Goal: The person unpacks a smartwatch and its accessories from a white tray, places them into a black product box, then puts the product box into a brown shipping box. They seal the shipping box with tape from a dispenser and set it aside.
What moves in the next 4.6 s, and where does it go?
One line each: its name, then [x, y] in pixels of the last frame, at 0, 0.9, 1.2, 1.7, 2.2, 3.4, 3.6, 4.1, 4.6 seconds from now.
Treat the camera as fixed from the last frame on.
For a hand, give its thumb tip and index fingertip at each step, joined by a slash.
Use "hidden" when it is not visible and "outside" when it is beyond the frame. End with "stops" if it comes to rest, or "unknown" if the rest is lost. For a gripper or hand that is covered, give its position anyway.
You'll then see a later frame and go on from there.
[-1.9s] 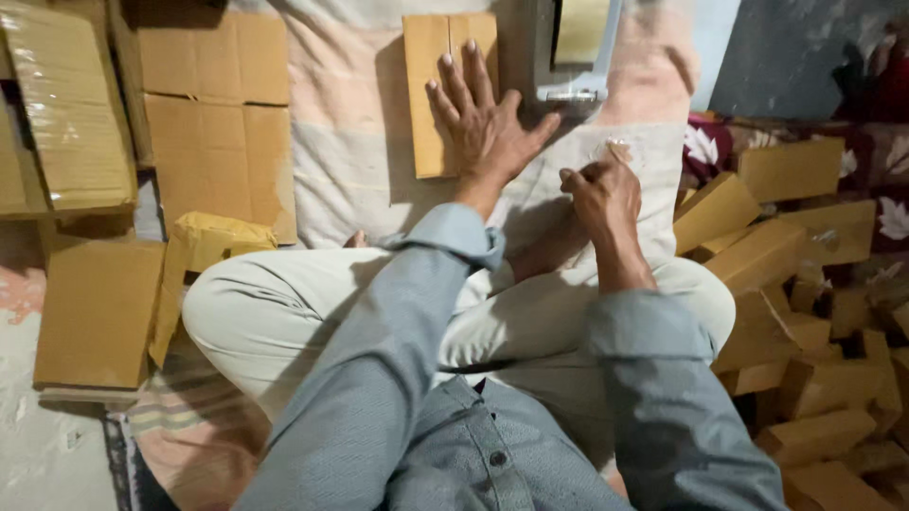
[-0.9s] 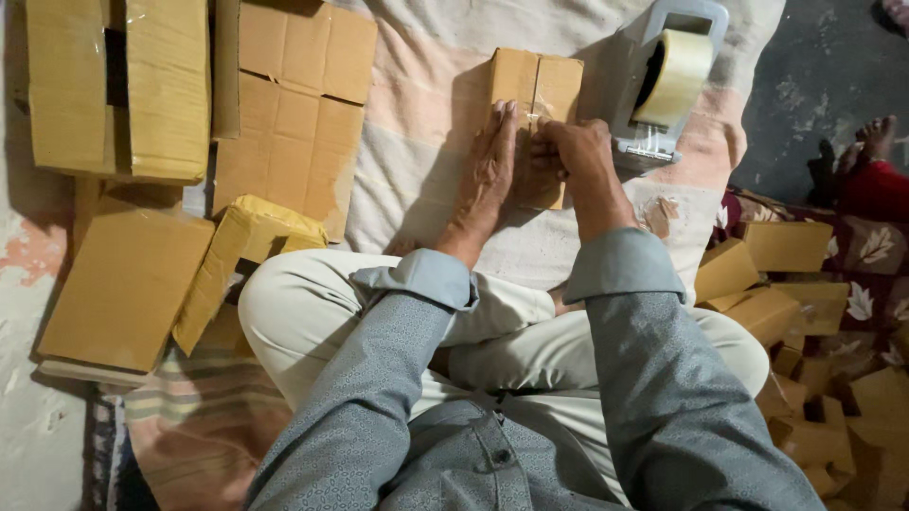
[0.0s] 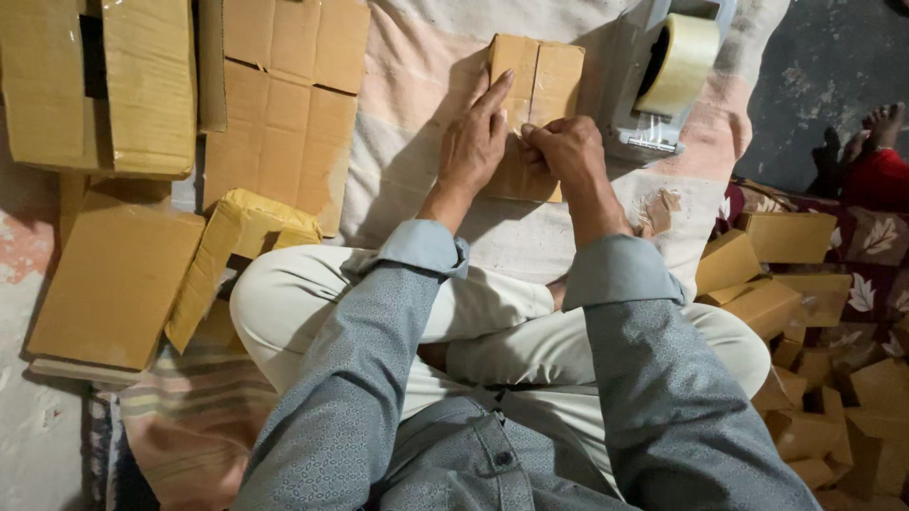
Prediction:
small brown shipping box: [531, 119] [525, 123] [536, 118] [531, 120] [517, 178] [527, 217] [516, 208] [465, 191] [507, 181]
clear tape strip: [527, 125] [517, 151] hidden hidden hidden hidden hidden hidden hidden
left hand: [504, 112]/[507, 71] [544, 108]/[506, 37] [548, 99]/[513, 40] [533, 43]/[508, 45] [496, 119]/[448, 147] [518, 153]/[482, 146] [456, 143]/[456, 166] [381, 153]/[384, 165] [432, 148]/[435, 138]
right hand: [526, 127]/[526, 143] [528, 186]/[549, 218] [486, 185]/[532, 125] [467, 157]/[525, 95] [483, 227]/[524, 152] [579, 202]/[599, 197] [612, 198]/[581, 195] [595, 240]/[592, 216] [559, 193]/[579, 186]

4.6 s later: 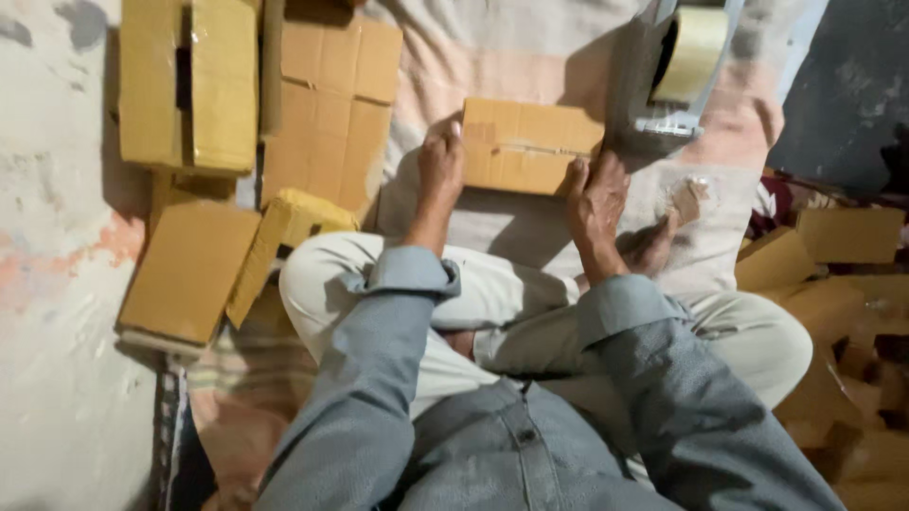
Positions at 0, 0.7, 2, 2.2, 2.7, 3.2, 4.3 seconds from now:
small brown shipping box: [530, 148] [542, 132] [532, 134] [533, 130] [529, 137] [532, 133] [524, 141]
clear tape strip: hidden hidden [680, 100] [684, 97] [673, 134] [668, 153] [517, 146]
left hand: [459, 117]/[462, 112] [478, 117]/[466, 124] [652, 128]/[630, 117] [638, 138]/[630, 114] [626, 138]/[622, 125] [680, 151]/[627, 147] [483, 115]/[497, 121]
right hand: [580, 157]/[601, 150] [488, 234]/[492, 234] [677, 93]/[681, 110] [683, 84]/[688, 100] [667, 152]/[664, 167] [659, 160]/[651, 179] [535, 163]/[547, 168]

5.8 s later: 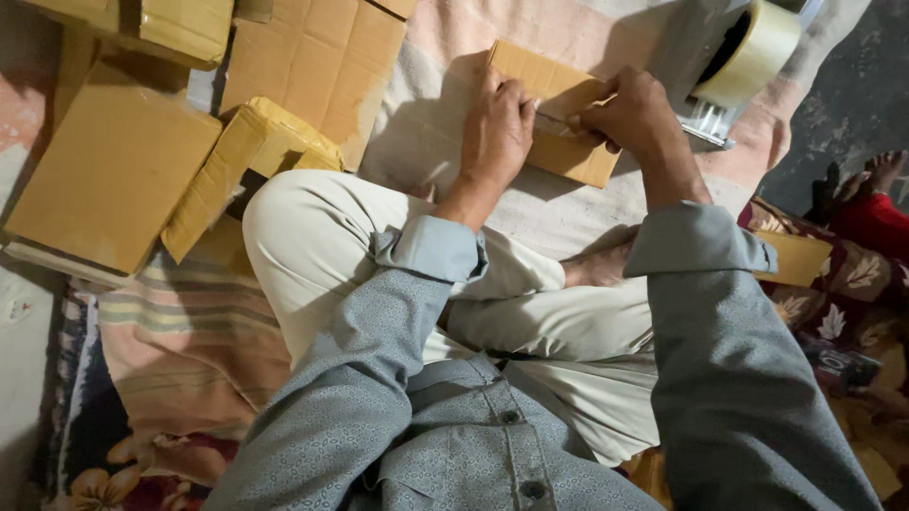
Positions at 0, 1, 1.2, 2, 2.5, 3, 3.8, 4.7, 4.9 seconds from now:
small brown shipping box: [551, 116] [563, 124] [559, 120] [561, 139] [558, 124] stops
left hand: [531, 102]/[520, 102] [476, 75]/[481, 87] [484, 81]/[478, 86] [567, 88]/[540, 54] [587, 74]/[549, 69] [590, 70]/[548, 64] [590, 74]/[547, 69] [585, 75]/[570, 72] [587, 69]/[571, 71]
right hand: [577, 114]/[606, 100] [476, 69]/[513, 14] [500, 64]/[545, 13] [591, 98]/[633, 71] [589, 85]/[612, 95] [590, 85]/[615, 94] [588, 88]/[613, 97] [584, 91]/[592, 92] [583, 89]/[590, 86]

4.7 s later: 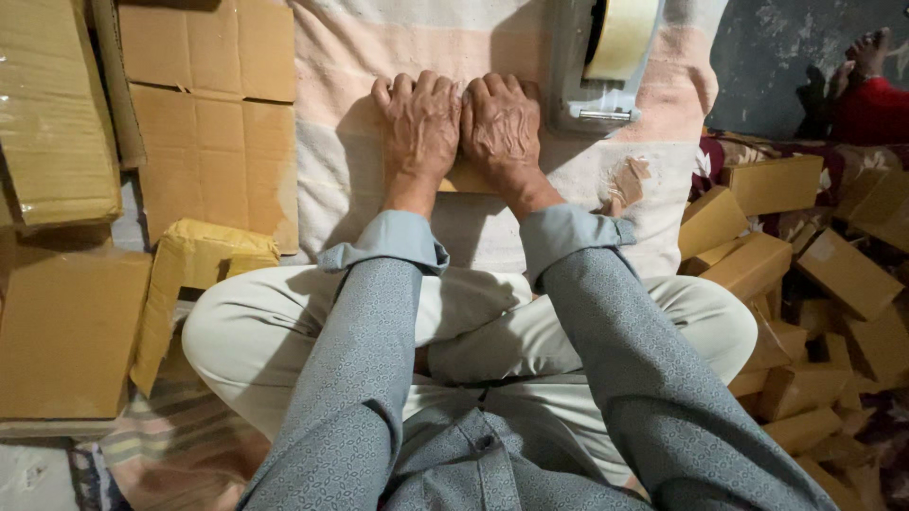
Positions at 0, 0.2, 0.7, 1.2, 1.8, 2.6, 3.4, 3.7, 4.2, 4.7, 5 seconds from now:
small brown shipping box: [462, 143] [459, 141] [458, 143] [457, 144] [458, 143] [457, 140] [453, 148] [479, 150] [498, 147] [462, 169] [464, 165]
left hand: [456, 89]/[445, 88] [456, 82]/[446, 87] [456, 83]/[442, 90] [454, 87]/[444, 85] [452, 88]/[440, 81] [456, 79]/[441, 82] [436, 95]/[392, 108] [452, 156]/[463, 199] [509, 92]/[495, 33] [446, 107]/[409, 114] [457, 111]/[438, 111]
right hand: [462, 104]/[472, 100] [462, 101]/[469, 94] [459, 95]/[472, 97] [459, 99]/[469, 95] [460, 92]/[471, 88] [461, 85]/[476, 89] [458, 149]/[504, 106] [456, 90]/[488, 20] [524, 166]/[579, 154] [461, 116]/[495, 105] [472, 120]/[505, 114]

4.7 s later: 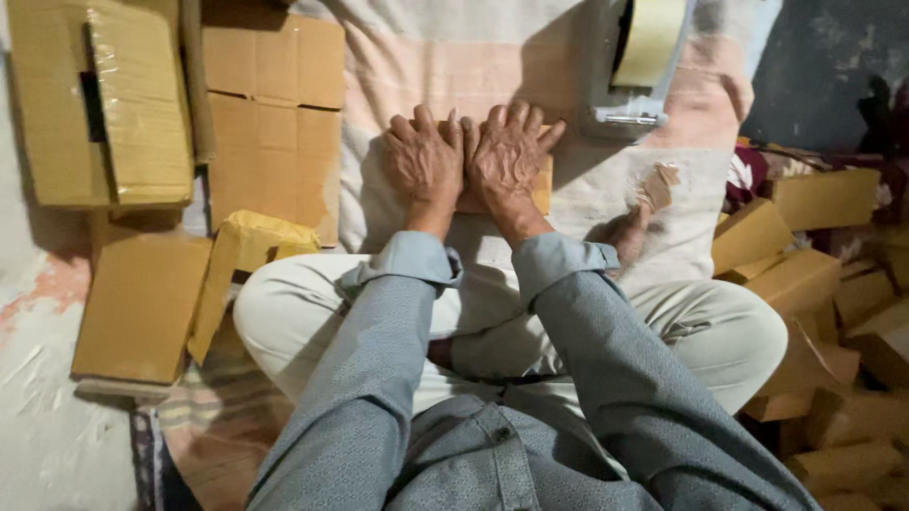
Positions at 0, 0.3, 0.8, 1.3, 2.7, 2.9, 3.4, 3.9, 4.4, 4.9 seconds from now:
small brown shipping box: [476, 170] [477, 167] [475, 170] [475, 278] [881, 266] [885, 336] [872, 366] hidden hidden hidden
left hand: [460, 114]/[427, 121] [468, 116]/[453, 117] [444, 107]/[398, 124] [440, 235]/[416, 238] [436, 271]/[456, 255] [439, 272]/[455, 259] [453, 264]/[466, 251] [449, 257]/[461, 245] [424, 135]/[414, 119] [424, 120]/[404, 101]
right hand: [473, 121]/[506, 111] [484, 124]/[516, 119] [509, 160]/[555, 134] [539, 269]/[555, 235] outside/[907, 318] [907, 401]/[877, 372] [889, 445]/[868, 408] outside [563, 24]/outside outside

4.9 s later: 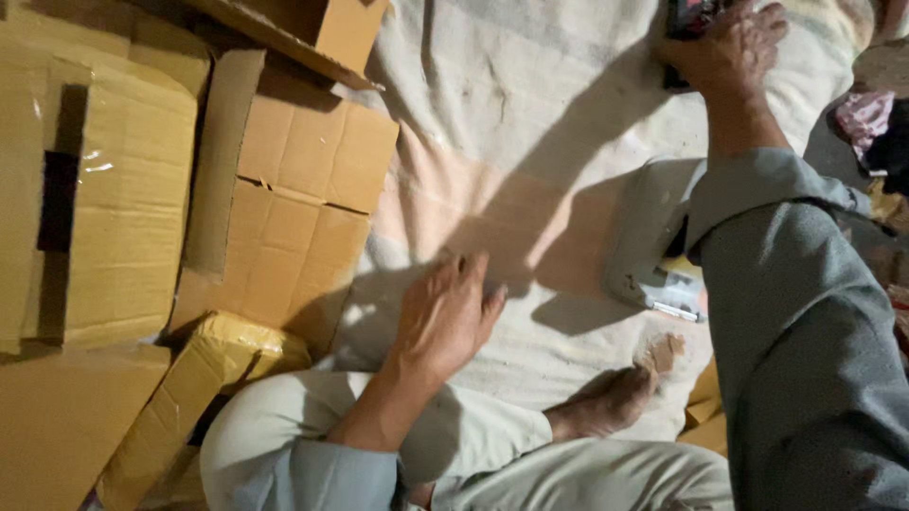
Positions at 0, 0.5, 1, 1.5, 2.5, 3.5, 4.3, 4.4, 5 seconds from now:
black smartwatch product box: [693, 35] [532, 257] [531, 288] [481, 271] [472, 230] [395, 224] stops
white plastic tray: hidden hidden hidden [498, 269] [565, 260] [630, 264] [507, 234] [503, 225] [457, 214]
left hand: [504, 289]/[480, 255] [502, 252]/[495, 234] [516, 278]/[510, 257] [499, 275]/[485, 270] [469, 267]/[458, 246] [452, 251]/[404, 186] [477, 247]/[465, 212] [469, 246]/[460, 212] [516, 290]/[499, 288]
right hand: [651, 41]/outside [588, 286]/[539, 274] [570, 302]/[559, 285] [492, 309]/[495, 278] [578, 303]/[598, 302] [642, 300]/[654, 287] [563, 111]/[556, 96] [571, 54]/[564, 33] [479, 65]/[459, 51]

